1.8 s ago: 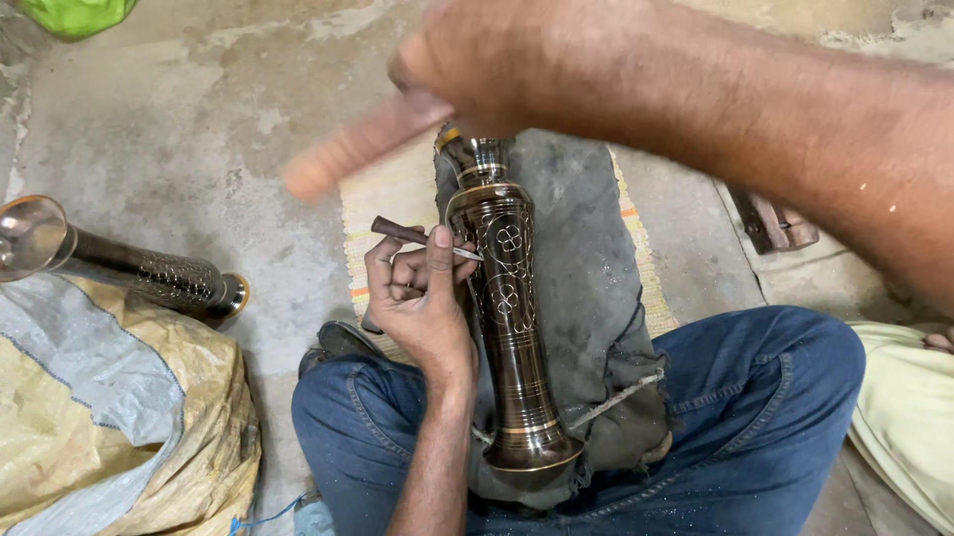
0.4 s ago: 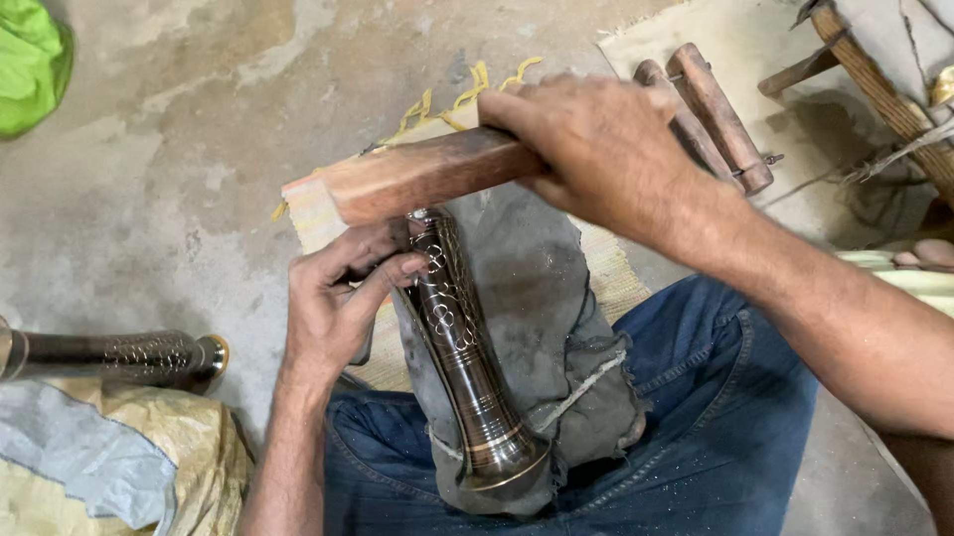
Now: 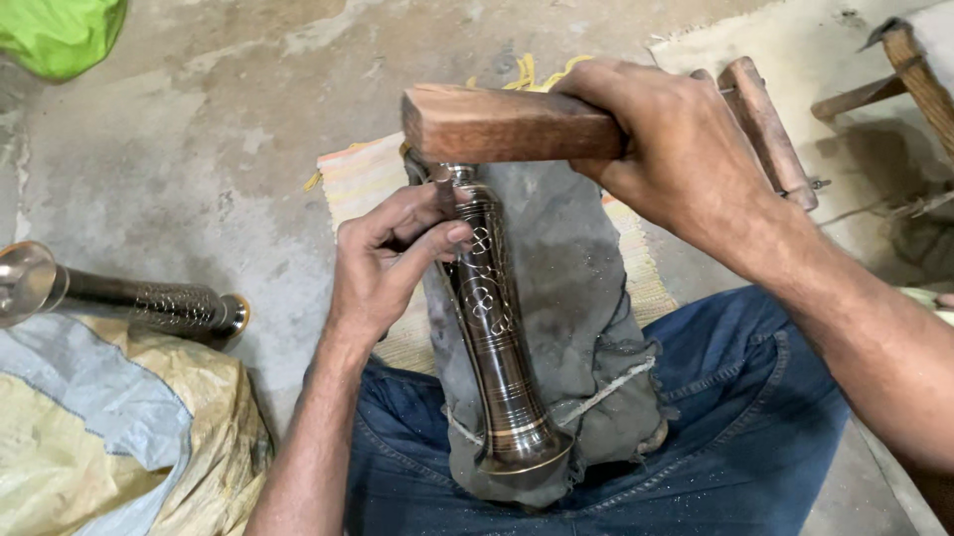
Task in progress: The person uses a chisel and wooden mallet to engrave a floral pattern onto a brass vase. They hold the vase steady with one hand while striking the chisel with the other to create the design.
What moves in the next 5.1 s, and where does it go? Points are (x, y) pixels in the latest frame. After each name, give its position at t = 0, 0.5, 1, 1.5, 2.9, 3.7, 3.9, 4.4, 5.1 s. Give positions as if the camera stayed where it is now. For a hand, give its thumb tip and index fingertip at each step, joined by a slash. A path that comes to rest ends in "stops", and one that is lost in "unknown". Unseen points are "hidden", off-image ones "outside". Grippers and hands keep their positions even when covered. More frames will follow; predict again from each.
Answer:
wooden mallet stick: (559, 128) (566, 151) (481, 94) (457, 115) (396, 143) (591, 182) (586, 171) (457, 87) (398, 162)
small metal chisel: (446, 208) (457, 216) (412, 219) (416, 221) (402, 236) (480, 228) (478, 229) (411, 227) (404, 264)
left hand: (456, 234)/(454, 192) (468, 238)/(466, 195) (435, 235)/(423, 201) (431, 232)/(415, 199) (423, 244)/(398, 224) (481, 248)/(475, 200) (480, 254)/(474, 206) (432, 243)/(414, 212) (431, 265)/(405, 266)
right hand: (572, 157)/(573, 101) (593, 171)/(596, 123) (508, 128)/(508, 92) (494, 110)/(477, 87) (431, 129)/(396, 113) (601, 196)/(623, 167) (595, 186)/(612, 153) (488, 121)/(499, 83) (432, 124)/(400, 109)

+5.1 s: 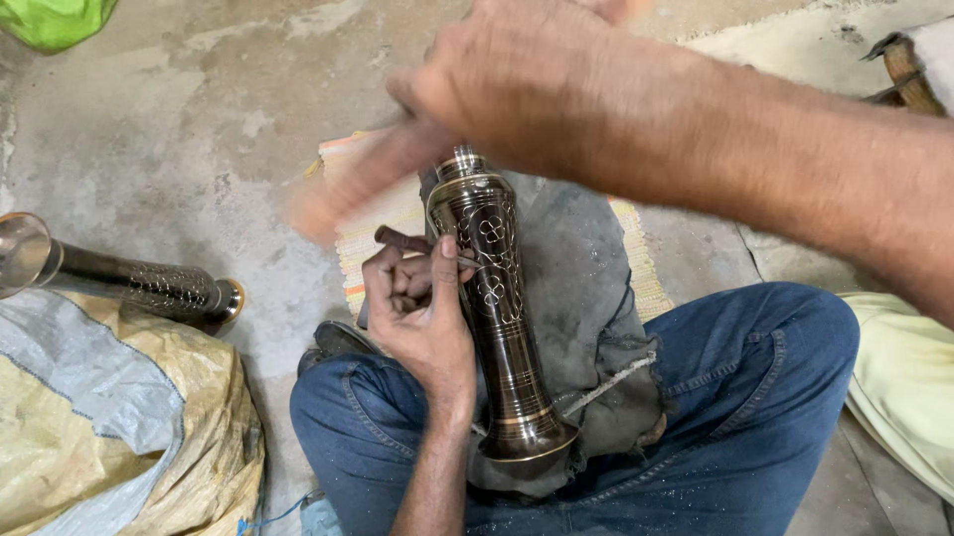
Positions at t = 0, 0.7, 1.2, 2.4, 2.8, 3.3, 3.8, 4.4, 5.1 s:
wooden mallet stick: (425, 141) (504, 110) (589, 126) (501, 96) (454, 153) (547, 496) (518, 234) (592, 174) (508, 116)
small metal chisel: (422, 247) (445, 216) (493, 196) (441, 236) (431, 258) (363, 297) (422, 218) (491, 229) (441, 242)
left hand: (449, 248)/(422, 250) (470, 230)/(439, 209) (502, 223)/(485, 186) (463, 242)/(437, 222) (460, 260)/(429, 260) (381, 294)/(365, 285) (461, 248)/(443, 232) (494, 257)/(479, 208) (461, 253)/(439, 225)
right hand: (461, 104)/(431, 88) (537, 118)/(533, 81) (618, 158)/(621, 124) (541, 108)/(518, 81) (494, 132)/(465, 100) (546, 473)/(505, 466) (540, 242)/(526, 203) (605, 193)/(615, 153) (541, 141)/(527, 108)

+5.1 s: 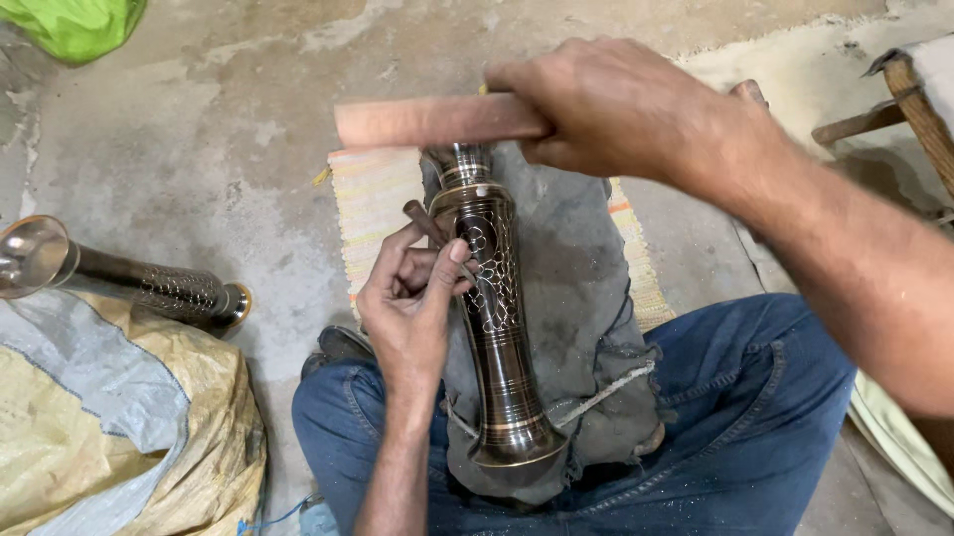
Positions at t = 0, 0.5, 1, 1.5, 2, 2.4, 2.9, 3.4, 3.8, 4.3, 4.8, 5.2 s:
wooden mallet stick: (504, 116) (475, 143) (537, 143) (609, 162) (659, 264) (605, 187) (539, 145) (513, 147) (597, 134) (626, 253) (690, 284) (656, 285)
small metal chisel: (438, 238) (431, 251) (458, 240) (517, 215) (552, 257) (493, 228) (455, 245) (475, 242) (501, 217) (550, 250) (564, 278) (564, 285)
left hand: (458, 248)/(438, 222) (447, 251)/(423, 244) (478, 250)/(444, 220) (515, 252)/(502, 211) (531, 283)/(545, 244) (499, 261)/(487, 216) (473, 261)/(449, 234) (489, 258)/(460, 234) (515, 250)/(489, 212) (545, 274)/(547, 229) (543, 302)/(561, 271) (538, 305)/(559, 273)
right hand: (536, 140)/(523, 108) (512, 113)/(481, 104) (556, 124)/(543, 104) (618, 203)/(634, 186) (642, 269)/(665, 253) (611, 201)/(629, 186) (556, 141)/(542, 107) (535, 139)/(521, 111) (618, 174)/(618, 136) (624, 269)/(646, 242) (640, 274)/(658, 278) (645, 269)/(668, 276)

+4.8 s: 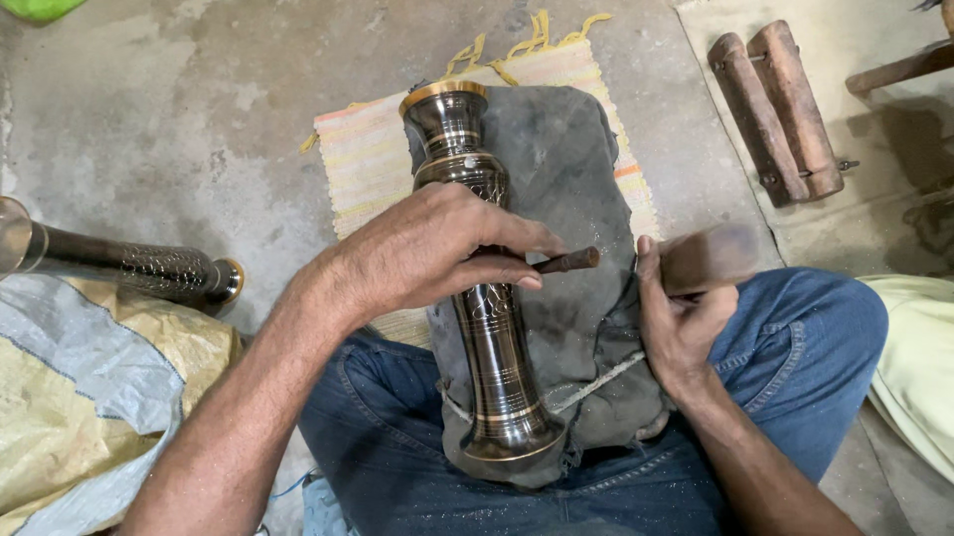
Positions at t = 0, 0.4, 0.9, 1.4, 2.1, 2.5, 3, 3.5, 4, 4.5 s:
wooden mallet stick: (698, 264) (661, 265) (633, 177) (538, 139) (443, 170) (596, 164) (651, 241) (680, 274) (558, 469) (550, 418)
small metal chisel: (558, 264) (557, 270) (509, 222) (442, 231) (415, 267) (497, 218) (550, 237) (550, 278) (370, 214) (502, 227)
engraved dark brass vase: (483, 292) (483, 292) (483, 292) (483, 292) (483, 292) (483, 292) (483, 292) (483, 292) (469, 288) (520, 288)
left hand: (533, 291)/(555, 255) (529, 294)/(553, 258) (501, 263)/(496, 212) (459, 248)/(442, 214) (444, 265)/(415, 269) (501, 257)/(487, 210) (540, 270)/(543, 226) (528, 304)/(552, 278) (400, 239)/(389, 199) (506, 266)/(489, 215)
right hand: (644, 252)/(664, 257) (650, 248)/(675, 255) (642, 211)/(651, 196) (564, 145)/(545, 109) (480, 139)/(450, 114) (602, 188)/(621, 139) (633, 250)/(654, 234) (645, 265)/(665, 265) (571, 457)/(576, 416) (571, 448)/(551, 375)

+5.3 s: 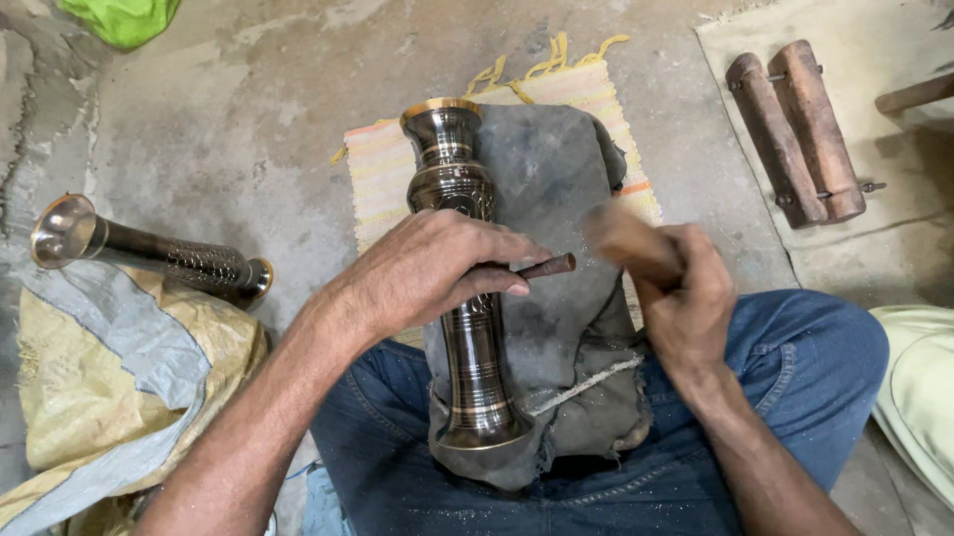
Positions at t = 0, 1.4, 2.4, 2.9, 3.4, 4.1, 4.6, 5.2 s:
wooden mallet stick: (644, 250) (456, 172) (470, 266) (544, 236) (463, 191) (486, 181) (551, 166) (650, 256)
small metal chisel: (540, 270) (407, 273) hidden hidden (400, 301) (416, 284) (452, 241) (516, 266)
left hand: (523, 296)/(541, 256) (428, 278)/(408, 276) (444, 316)/(403, 298) (433, 322)/(400, 311) (418, 296)/(390, 306) (433, 281)/(406, 278) (467, 269)/(456, 239) (496, 295)/(512, 253)
right hand: (639, 259)/(662, 237) (500, 186)/(453, 120) (485, 236)/(451, 207) (518, 241)/(518, 223) (483, 178)/(436, 150) (520, 151)/(464, 131) (559, 180)/(572, 150) (646, 250)/(660, 231)

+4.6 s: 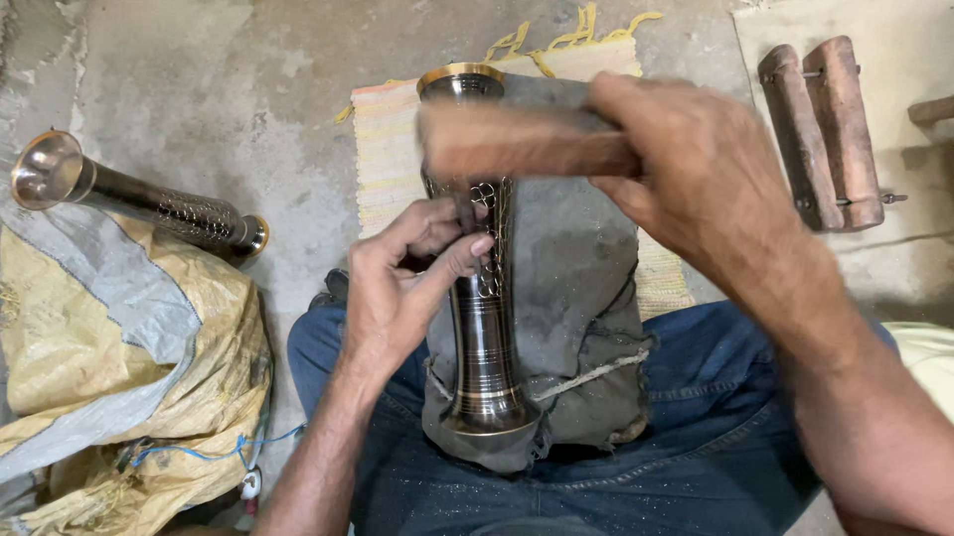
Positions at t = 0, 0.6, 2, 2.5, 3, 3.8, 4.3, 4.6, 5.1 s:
wooden mallet stick: (581, 144) (674, 249) (426, 157) (484, 201) (533, 419) (626, 177) (621, 171) (624, 175) (640, 204)
small metal chisel: (468, 219) (536, 250) (429, 260) (393, 261) (354, 262) (453, 232) (467, 233) (493, 217) (546, 201)
left hand: (482, 250)/(472, 216) (513, 279)/(533, 236) (436, 263)/(413, 261) (450, 299)/(409, 277) (374, 267)/(353, 243) (480, 250)/(446, 221) (482, 248)/(449, 222) (500, 238)/(483, 195) (538, 236)/(538, 188)
right hand: (587, 160)/(606, 129) (671, 242)/(688, 223) (470, 130)/(405, 97) (489, 201)/(461, 159) (559, 440)/(539, 365) (641, 188)/(637, 132) (635, 182)/(651, 129) (640, 195)/(648, 138) (634, 232)/(656, 200)

